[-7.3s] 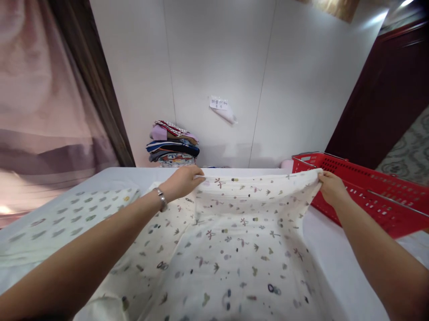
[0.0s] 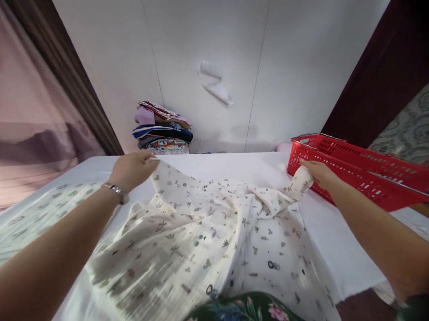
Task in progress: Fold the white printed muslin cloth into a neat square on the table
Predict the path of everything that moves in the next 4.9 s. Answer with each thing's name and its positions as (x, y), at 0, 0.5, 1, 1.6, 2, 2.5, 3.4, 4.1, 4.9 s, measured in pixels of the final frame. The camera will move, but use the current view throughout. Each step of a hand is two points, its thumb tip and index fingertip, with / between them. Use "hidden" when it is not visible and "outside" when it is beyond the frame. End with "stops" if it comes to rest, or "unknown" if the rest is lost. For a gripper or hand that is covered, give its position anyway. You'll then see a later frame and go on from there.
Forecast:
white printed muslin cloth: (214, 239) (200, 224) (213, 238) (206, 237) (204, 241) (205, 243) (220, 236) (231, 227) (231, 227)
right hand: (299, 162)/(301, 167) (326, 172)/(329, 170) (308, 167)/(311, 165) (241, 233)/(245, 233) (239, 240)/(242, 240) (243, 246)/(240, 236) (237, 253)/(232, 245) (237, 252)/(231, 246) (237, 251)/(230, 248)

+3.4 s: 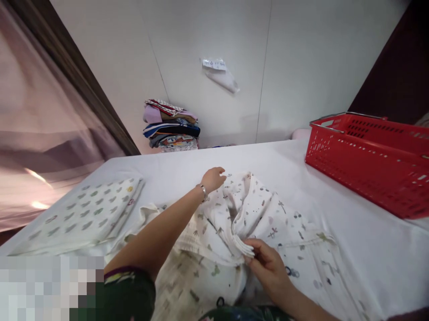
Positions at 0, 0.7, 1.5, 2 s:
white printed muslin cloth: (228, 236) (240, 225) stops
left hand: (223, 176)/(224, 172) (233, 180)/(231, 179) (232, 180)/(231, 179) (231, 174)/(231, 174)

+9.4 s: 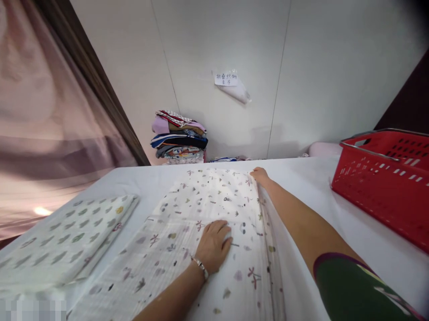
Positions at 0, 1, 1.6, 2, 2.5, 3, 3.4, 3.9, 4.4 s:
right hand: (251, 174)/(250, 173) (252, 179)/(253, 178) (246, 173)/(246, 165) (241, 178)/(238, 173) (264, 172)/(268, 165) (269, 177)/(268, 171) (229, 185)/(228, 180) (239, 181)/(239, 177) (262, 175)/(263, 174)

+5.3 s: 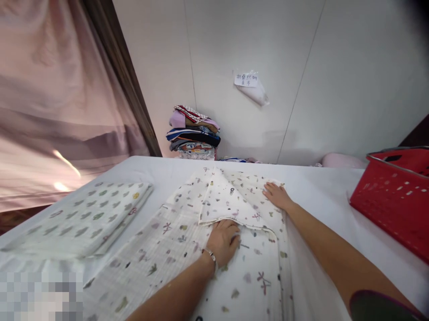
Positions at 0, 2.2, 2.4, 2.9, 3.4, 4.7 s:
white printed muslin cloth: (209, 232) (213, 240) (208, 244) (209, 252) (207, 253) (218, 258)
left hand: (237, 238)/(242, 235) outside outside outside/(265, 302) (282, 320)/(273, 307) (105, 286)/(98, 272)
right hand: (265, 192)/(263, 186) (279, 190)/(284, 186) (278, 197)/(286, 188) (272, 219)/(281, 203) (279, 226)/(284, 205) unknown

